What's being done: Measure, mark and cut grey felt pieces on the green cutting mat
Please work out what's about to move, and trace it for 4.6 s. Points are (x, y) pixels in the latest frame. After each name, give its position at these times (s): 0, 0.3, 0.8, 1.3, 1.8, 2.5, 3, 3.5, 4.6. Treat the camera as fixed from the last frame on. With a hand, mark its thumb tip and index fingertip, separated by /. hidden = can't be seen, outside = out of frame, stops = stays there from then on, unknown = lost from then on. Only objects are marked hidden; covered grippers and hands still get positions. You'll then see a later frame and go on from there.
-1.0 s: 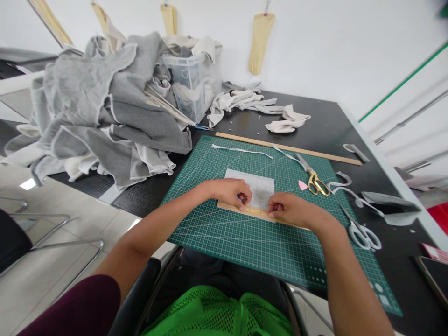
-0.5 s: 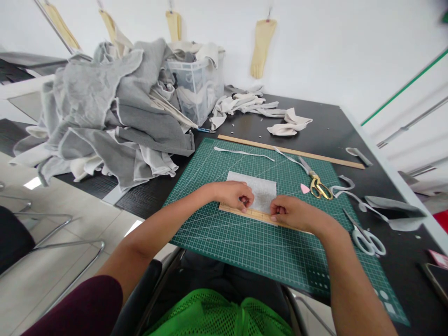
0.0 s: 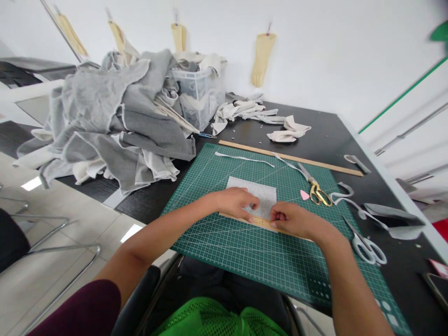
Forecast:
short wooden ruler: (264, 224) (266, 225) (273, 225) stops
pink tailor's chalk: (305, 195) (305, 195) (303, 193) (302, 195) (303, 191) (272, 207) (255, 228) (257, 227) (288, 230)
left hand: (251, 222)/(255, 211) (251, 224)/(255, 211) (251, 223)/(254, 212) (250, 223)/(248, 215) (250, 223)/(248, 214) (250, 224)/(249, 214) (247, 212)/(246, 209) (240, 176)/(242, 172) (247, 220)/(252, 220)
right hand: (276, 224)/(274, 224) (274, 221)/(273, 222) (303, 193)/(303, 196) (302, 194)/(301, 194) (308, 193)/(303, 192) (275, 205)/(272, 205) (259, 232)/(253, 226) (261, 231)/(255, 227) (289, 230)/(283, 228)

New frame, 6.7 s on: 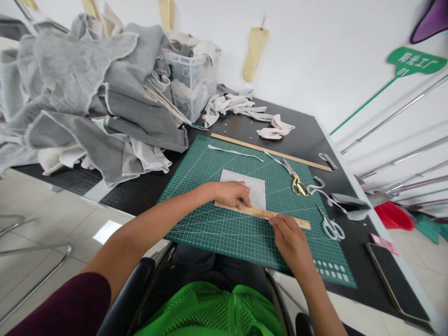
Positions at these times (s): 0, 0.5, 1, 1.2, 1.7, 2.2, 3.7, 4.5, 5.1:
pink tailor's chalk: (269, 219) (267, 220) (267, 220) (266, 219) (268, 220) (263, 219) (230, 210) (230, 211) (234, 210)
right hand: (274, 224)/(267, 220) (272, 225)/(265, 220) (273, 225)/(265, 220) (273, 225)/(265, 221) (274, 226)/(266, 222) (268, 223)/(262, 221) (238, 217)/(228, 213) (236, 217)/(233, 218) (241, 218)/(234, 217)

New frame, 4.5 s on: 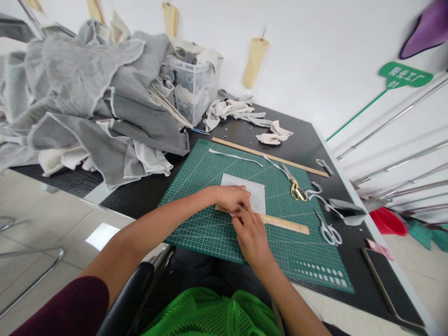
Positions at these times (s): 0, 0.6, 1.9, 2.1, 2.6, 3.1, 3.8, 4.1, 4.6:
pink tailor's chalk: (231, 215) (234, 214) (251, 220) (250, 219) (249, 219) (236, 215) (254, 220) (267, 223) (273, 215)
right hand: (237, 221)/(233, 222) (242, 222)/(234, 221) (260, 226)/(250, 225) (257, 224)/(249, 223) (254, 222)/(248, 221) (242, 221)/(235, 217) (259, 227)/(252, 226) (276, 233)/(267, 230) (274, 216)/(270, 211)

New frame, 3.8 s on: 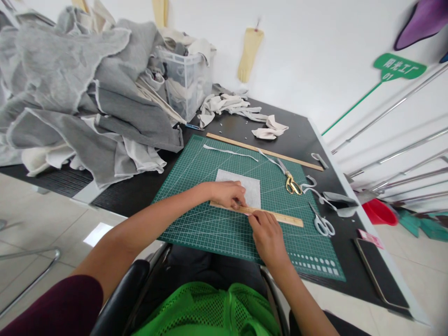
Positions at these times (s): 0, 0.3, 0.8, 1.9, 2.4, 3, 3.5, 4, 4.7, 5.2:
pink tailor's chalk: (249, 215) (262, 218) (266, 209) (263, 201) (263, 203) stops
right hand: (254, 222)/(247, 221) (270, 227)/(261, 224) (268, 210)/(264, 206) (263, 204)/(261, 202) (262, 204)/(262, 206) stops

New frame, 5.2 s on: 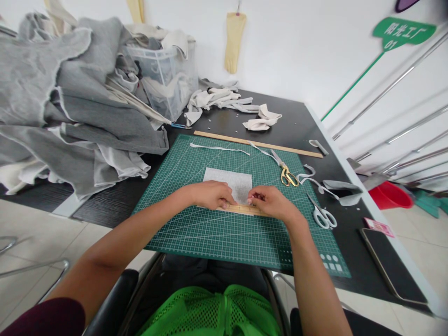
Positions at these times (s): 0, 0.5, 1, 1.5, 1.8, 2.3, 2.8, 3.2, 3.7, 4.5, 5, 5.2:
short wooden ruler: (250, 210) (250, 211) (250, 211) (250, 211) (250, 210) (251, 211) (244, 208) (241, 209) (241, 209) (244, 210) stops
pink tailor's chalk: (250, 200) (250, 200) (250, 199) (250, 199) (250, 198) (255, 190) (270, 169) hidden hidden hidden hidden hidden
left hand: (225, 204)/(236, 208) (225, 204)/(236, 208) (224, 204)/(237, 208) (223, 204)/(236, 207) (223, 204)/(236, 207) (224, 204)/(236, 208) (224, 208)/(235, 203) (223, 208)/(229, 205) (231, 207)/(229, 204) (235, 207)/(234, 201) (232, 210)/(232, 208) (233, 206)/(233, 206)
right hand: (251, 200)/(250, 203) (250, 200)/(249, 203) (251, 199)/(250, 202) (251, 200)/(250, 203) (250, 199)/(250, 201) (252, 190)/(252, 193) (270, 172)/(272, 167) (246, 212)/(249, 202) (250, 215)/(252, 208) (256, 215)/(261, 211) (254, 210)/(261, 211) (254, 212)/(260, 207)

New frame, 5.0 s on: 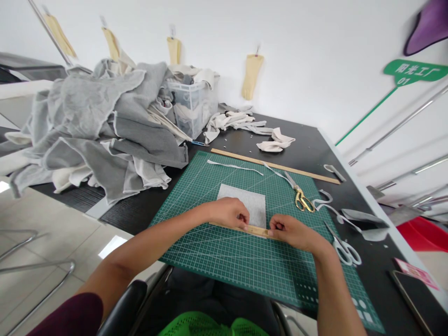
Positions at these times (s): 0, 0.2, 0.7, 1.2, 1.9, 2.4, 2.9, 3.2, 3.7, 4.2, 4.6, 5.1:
short wooden ruler: (259, 231) (260, 232) (266, 208) (267, 208) (260, 203) (261, 199) stops
left hand: (246, 230)/(246, 228) (247, 226)/(247, 227) (241, 194)/(242, 198) (248, 205)/(246, 197) (256, 203)/(248, 199) (257, 203)/(250, 194) (248, 200)/(251, 196) (250, 198)/(252, 195) (249, 199)/(252, 194) (249, 199)/(252, 194) (252, 198)/(251, 199) (253, 198)/(251, 199)
right hand: (268, 233)/(275, 235) (268, 236)/(275, 231) (267, 217)/(274, 210) (279, 195)/(282, 203) (267, 202)/(276, 202) (268, 203)/(278, 204) (269, 202)/(278, 203) (269, 202)/(278, 203) (269, 202)/(278, 203) (278, 187)/(277, 188) (273, 192)/(270, 190) (276, 194)/(278, 197)

